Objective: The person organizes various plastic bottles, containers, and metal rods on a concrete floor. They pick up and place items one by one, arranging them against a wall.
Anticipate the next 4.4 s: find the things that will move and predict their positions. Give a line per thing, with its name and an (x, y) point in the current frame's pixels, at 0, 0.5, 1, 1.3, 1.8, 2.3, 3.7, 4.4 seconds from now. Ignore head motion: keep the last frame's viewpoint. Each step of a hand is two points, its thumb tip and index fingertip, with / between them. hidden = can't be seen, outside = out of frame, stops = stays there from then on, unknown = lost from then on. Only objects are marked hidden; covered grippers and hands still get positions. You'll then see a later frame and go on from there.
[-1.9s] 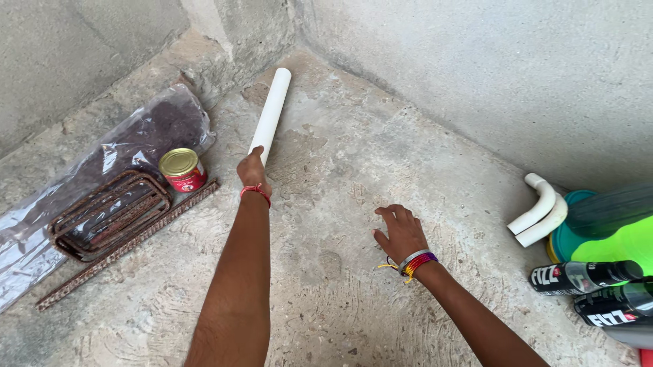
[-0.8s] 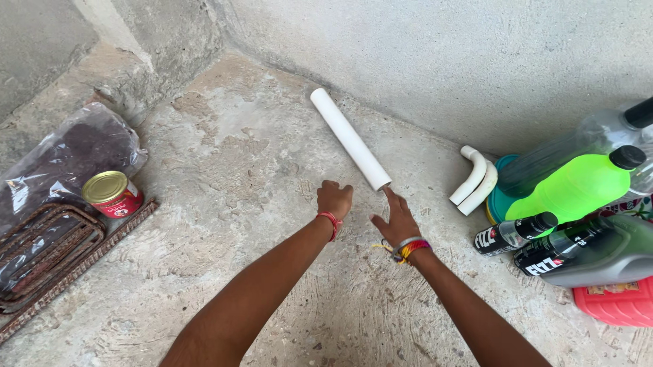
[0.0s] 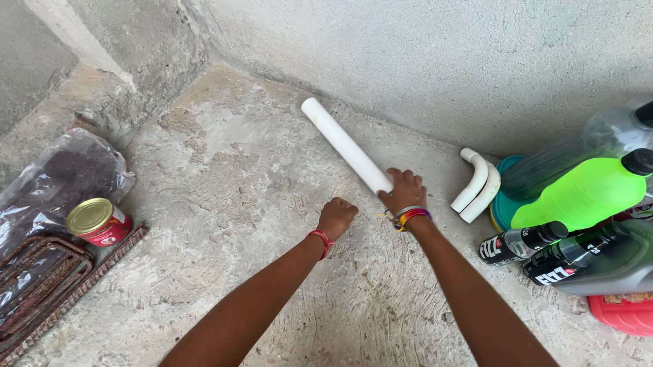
straight white PVC pipe: (348, 149) (348, 147) (442, 146) (480, 124) (484, 136) (475, 128) (464, 142) (464, 142)
left hand: (355, 210)/(349, 210) (368, 206)/(356, 194) (466, 154)/(457, 121) (508, 119)/(482, 96) (511, 126)/(490, 105) (485, 129)/(471, 104) (432, 143)/(412, 115) outside
right hand: (379, 196)/(391, 171) (387, 186)/(398, 162) (493, 144)/(521, 111) (562, 156)/(591, 126) (538, 165)/(557, 140) (519, 162)/(535, 140) (509, 151)/(518, 129) outside

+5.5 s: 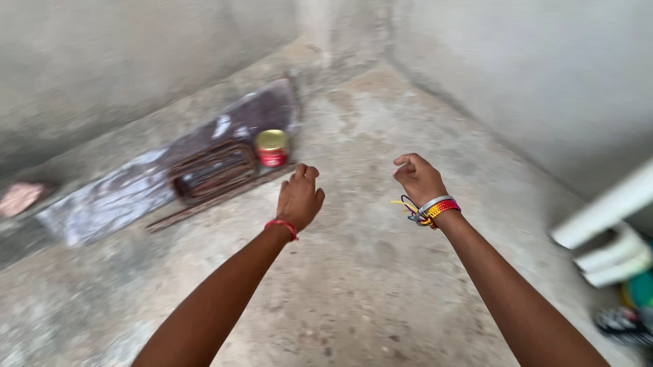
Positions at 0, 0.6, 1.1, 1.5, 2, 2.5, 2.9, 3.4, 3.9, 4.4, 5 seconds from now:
thick ribbed rebar rod: (221, 200) (231, 198) (232, 203) (237, 210) (334, 224) (397, 199) (460, 187) (457, 162) (405, 130) (361, 109) (401, 116)
left hand: (320, 192)/(315, 174) (243, 212)/(235, 194) (242, 209)/(243, 196) (249, 216)/(252, 206) (333, 232)/(343, 219) (385, 200)/(392, 192) (441, 190)/(451, 182) (444, 166)/(454, 160) (387, 141)/(395, 132) (343, 122)/(349, 113) (401, 121)/(403, 115)
right hand: (396, 173)/(397, 164) (292, 199)/(295, 191) (286, 201)/(287, 194) (299, 198)/(300, 185) (350, 234)/(358, 230) (401, 205)/(410, 199) (456, 197)/(469, 193) (458, 174)/(470, 172) (406, 143)/(414, 137) (356, 119)/(369, 110) (410, 126)/(416, 119)

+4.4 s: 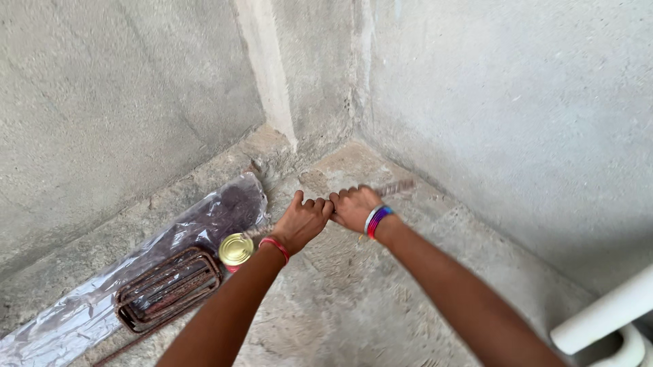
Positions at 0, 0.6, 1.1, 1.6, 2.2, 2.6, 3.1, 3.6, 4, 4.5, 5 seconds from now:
thick ribbed rebar rod: (333, 206) (376, 200) (407, 173) (406, 167) (392, 181) (395, 180) (407, 171) (400, 184) stops
long thin rusty rod: (163, 326) (163, 326) (163, 326) (163, 326) (163, 326) (163, 326) (163, 326) (163, 326) (163, 326) (191, 310) (188, 314)
left hand: (316, 216)/(321, 207) (376, 205)/(378, 198) (385, 183)/(389, 168) (392, 205)/(384, 183) (391, 205)/(384, 185) (390, 206)/(383, 180) (391, 207)/(383, 184) (356, 207)/(352, 186) (210, 232)/(210, 218) (191, 330)/(186, 317) (195, 331)/(189, 316)
right hand: (329, 213)/(341, 202) (386, 208)/(392, 200) (416, 188)/(419, 178) (426, 192)/(418, 175) (405, 198)/(416, 189) (410, 200)/(417, 193) (426, 194)/(427, 178) (393, 195)/(386, 178) (248, 225)/(243, 213) (215, 297)/(209, 295) (225, 298)/(214, 292)

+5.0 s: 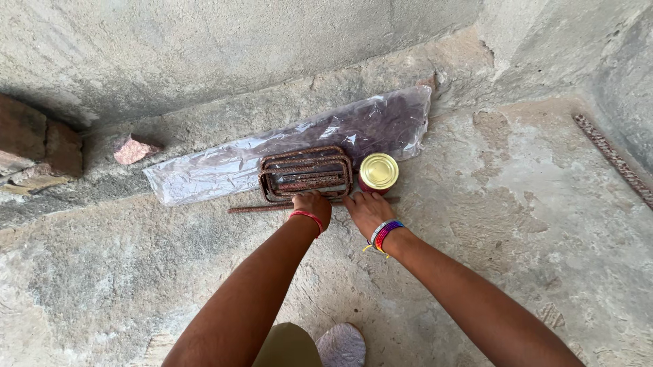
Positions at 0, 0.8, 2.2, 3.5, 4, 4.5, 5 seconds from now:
long thin rusty rod: (314, 205) (378, 226) outside stops
bunch of rusty rectangular rebar stirrups: (305, 174) (305, 174) (305, 174) (308, 171) (313, 176) (349, 186) (473, 193)
left hand: (319, 224)/(317, 208) (375, 231)/(376, 223) (496, 237)/(510, 221) (306, 188)/(303, 155) (310, 181)/(309, 171) (347, 192)/(354, 187) (484, 203)/(482, 197)
right hand: (358, 212)/(349, 200) (419, 241)/(421, 229) (642, 232)/(649, 209) (393, 185)/(391, 165) (393, 188)/(391, 169) (393, 189)/(399, 169) (526, 212)/(536, 204)

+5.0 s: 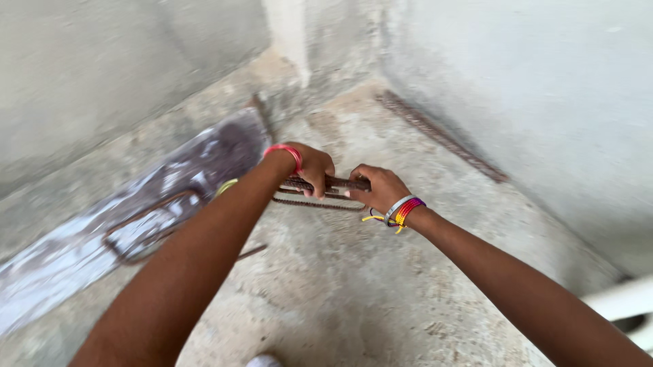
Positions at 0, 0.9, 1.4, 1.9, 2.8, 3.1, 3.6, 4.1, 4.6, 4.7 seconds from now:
bunch of rusty rectangular rebar stirrups: (320, 191) (438, 134) (442, 130) (439, 128) (445, 123) stops
short rusty rod: (248, 254) (248, 254) (248, 254) (248, 254) (196, 258) (201, 259) (289, 224) (370, 192) (432, 185) (442, 165)
left hand: (318, 198)/(317, 194) (419, 200)/(415, 160) (415, 203)/(413, 164) (411, 203)/(409, 166) (203, 280)/(202, 266) (210, 262)/(207, 248) (251, 240)/(248, 236) (372, 179)/(368, 187) (416, 193)/(410, 174) (414, 199)/(409, 176)
right hand: (348, 193)/(354, 183) (453, 136)/(461, 137) (468, 131)/(465, 121) (460, 140)/(449, 123) (229, 269)/(217, 252) (251, 249)/(240, 246) (280, 223)/(284, 222) (378, 188)/(371, 198) (427, 179)/(430, 182) (435, 160)/(436, 163)

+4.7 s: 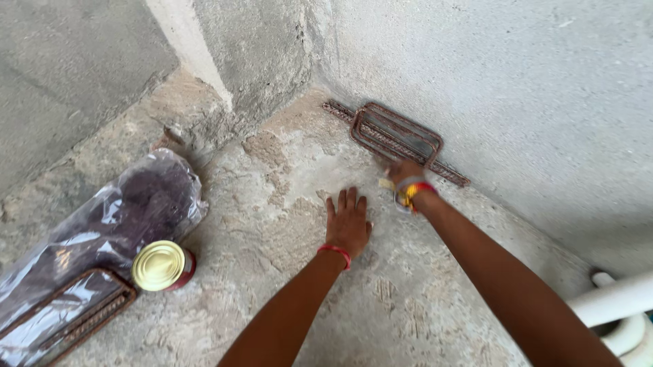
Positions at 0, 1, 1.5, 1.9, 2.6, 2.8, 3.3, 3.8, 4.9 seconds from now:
single rusty rectangular rebar stirrup: (63, 319) (63, 319) (63, 319) (58, 316) (125, 325) (193, 290) (366, 165) (381, 133) (363, 137)
left hand: (369, 224)/(361, 198) (351, 236)/(349, 207) (205, 229)/(204, 210) (83, 292)/(73, 268) (158, 313)/(160, 303) (234, 277)/(235, 267) (341, 199)/(334, 152) (335, 233)/(329, 183) (295, 225)/(287, 188)
right hand: (388, 171)/(389, 172) (348, 196)/(353, 189) (237, 211)/(238, 207) (188, 248)/(186, 242) (205, 253)/(201, 244) (229, 266)/(228, 247) (394, 163)/(397, 159) (394, 149)/(406, 142) (315, 170)/(308, 152)

